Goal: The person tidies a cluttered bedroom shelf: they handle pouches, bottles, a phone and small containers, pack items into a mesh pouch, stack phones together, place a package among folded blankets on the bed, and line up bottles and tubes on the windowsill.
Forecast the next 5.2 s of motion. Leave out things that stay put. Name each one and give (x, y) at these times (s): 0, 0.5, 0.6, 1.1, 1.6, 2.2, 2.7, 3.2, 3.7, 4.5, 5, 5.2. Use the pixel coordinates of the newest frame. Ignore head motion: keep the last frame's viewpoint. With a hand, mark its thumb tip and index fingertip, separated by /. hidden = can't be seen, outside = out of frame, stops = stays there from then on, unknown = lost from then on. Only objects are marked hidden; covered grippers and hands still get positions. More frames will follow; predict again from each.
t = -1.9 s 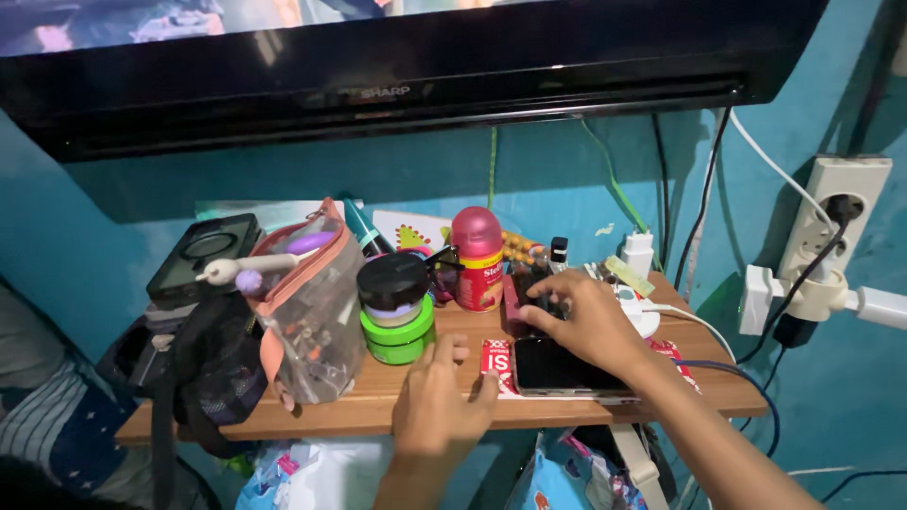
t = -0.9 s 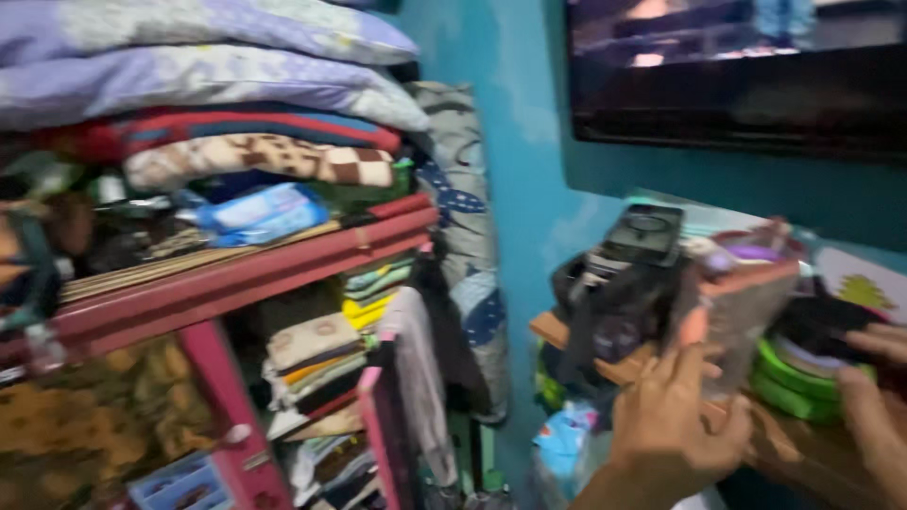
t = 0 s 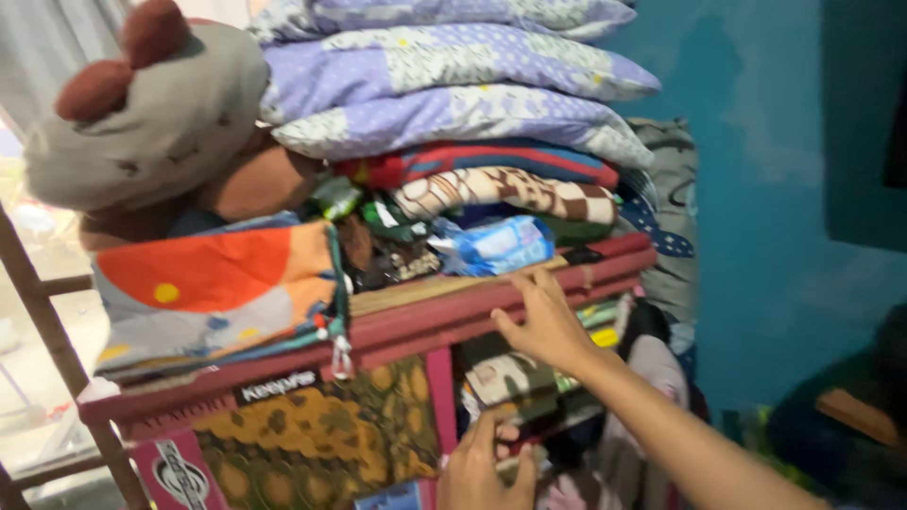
blue plastic package: (496, 246) (486, 245) (487, 237) (517, 272) (597, 294) (503, 311) (491, 252) (398, 213) (383, 153) (371, 177) (341, 182) (343, 177)
left hand: (526, 450)/(507, 416) (444, 442)/(425, 413) (443, 445)/(424, 418) (473, 319)/(411, 289) (608, 359)/(576, 279) (503, 421)/(515, 322) (336, 268)/(317, 241) (307, 192)/(299, 150) (316, 203)/(307, 153) (316, 168)/(291, 107) (296, 194)/(275, 120) (288, 195)/(267, 131)
right hand: (497, 313)/(503, 274) (481, 254)/(479, 237) (499, 244)/(497, 230) (553, 284)/(550, 267) (625, 338)/(633, 297) (514, 353)/(517, 249) (507, 269)/(500, 226) (407, 219)/(402, 204) (393, 155)/(386, 117) (394, 172)/(366, 133) (365, 177)/(369, 171) (362, 191)/(367, 159)

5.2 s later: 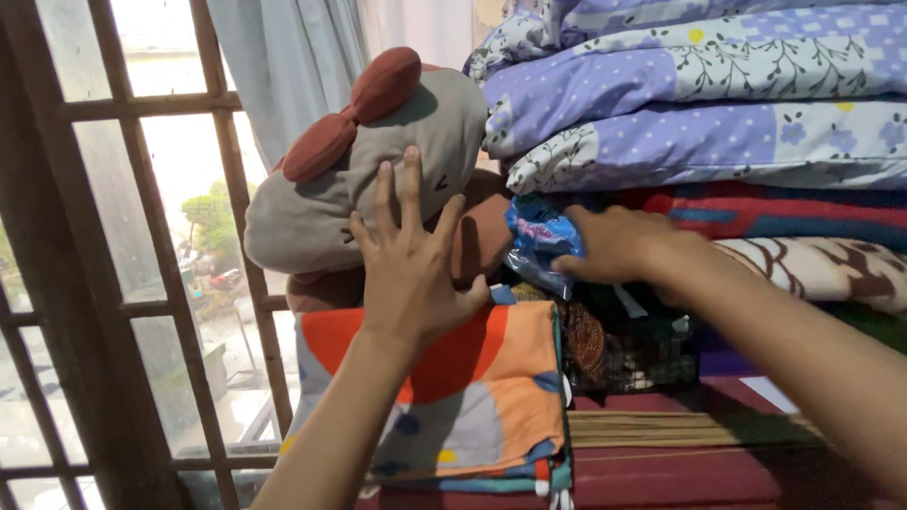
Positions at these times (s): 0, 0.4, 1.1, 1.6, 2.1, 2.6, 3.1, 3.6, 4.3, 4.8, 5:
left hand: (474, 279)/(460, 193) (427, 291)/(420, 200) outside/(546, 464) unknown
right hand: (569, 267)/(576, 220) (566, 340)/(563, 279) outside unknown

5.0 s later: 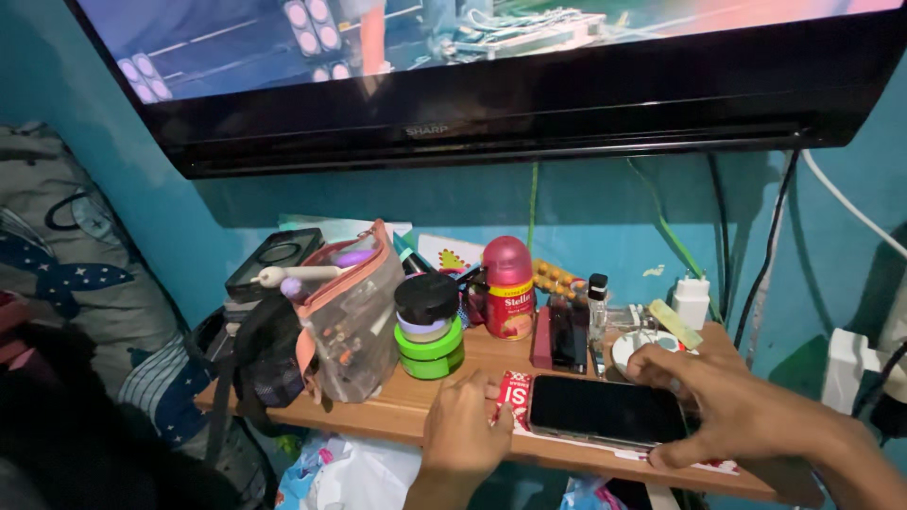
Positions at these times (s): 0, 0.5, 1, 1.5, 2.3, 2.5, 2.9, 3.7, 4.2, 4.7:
left hand: (503, 407)/(496, 386) (503, 401)/(485, 368) (503, 399)/(478, 348) (615, 330)/(582, 290) (609, 321)/(585, 318) (604, 322)/(582, 320) (607, 313)/(572, 305) outside/(394, 472) outside outside
right hand: (655, 460)/(635, 373) (626, 444)/(614, 354) (614, 292)/(615, 280) (583, 292)/(591, 279) (594, 292)/(583, 278) (594, 293)/(589, 281) (587, 293)/(586, 271) (593, 430)/(623, 478) outside outside

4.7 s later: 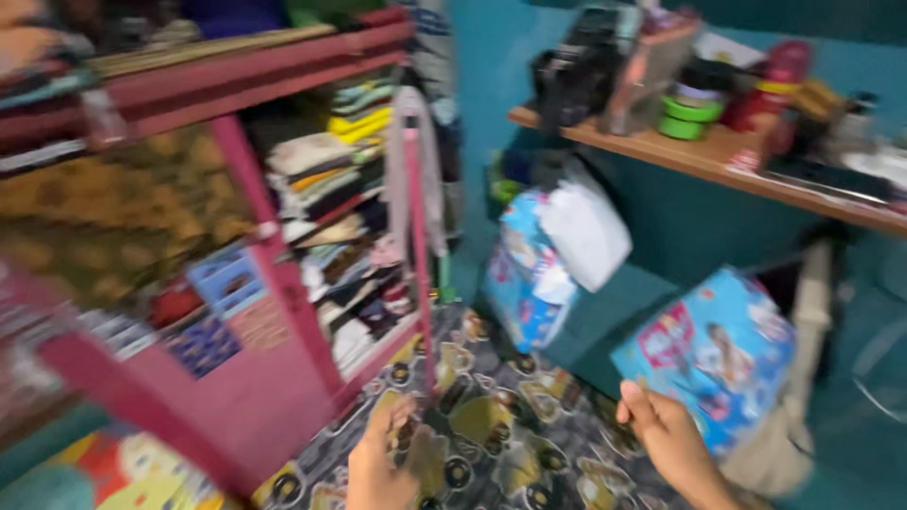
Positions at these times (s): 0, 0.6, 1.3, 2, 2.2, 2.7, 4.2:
left hand: (424, 429)/(407, 400) outside outside outside outside outside outside
right hand: (627, 393)/(622, 422) (582, 490)/(552, 470) outside outside outside (74, 420)/(52, 422) outside

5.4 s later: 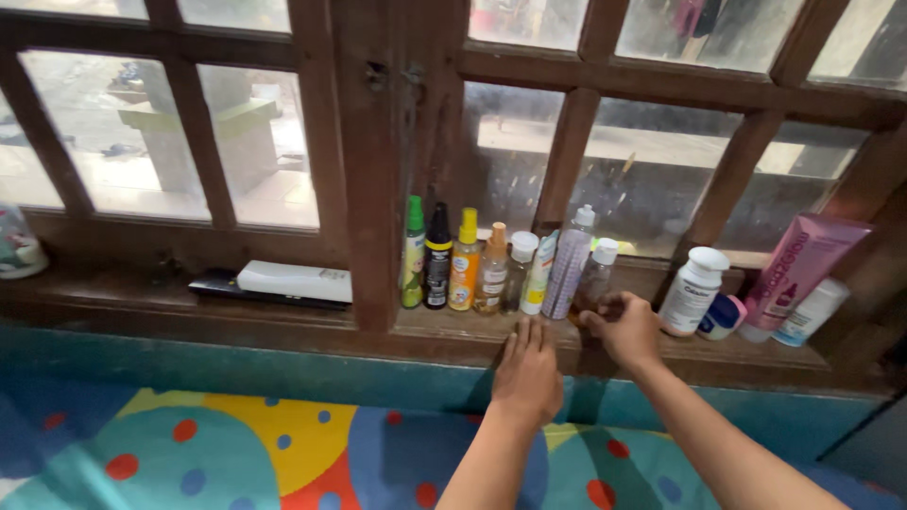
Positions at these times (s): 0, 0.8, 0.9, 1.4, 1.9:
left hand: (555, 373)/(543, 324) (566, 385)/(556, 330) (561, 396)/(555, 334) (507, 416)/(529, 357) (501, 483)/(513, 465)
right hand: (583, 315)/(601, 307) (574, 325)/(591, 314) (576, 329)/(594, 309) (669, 383)/(676, 346) (814, 464)/(803, 425)

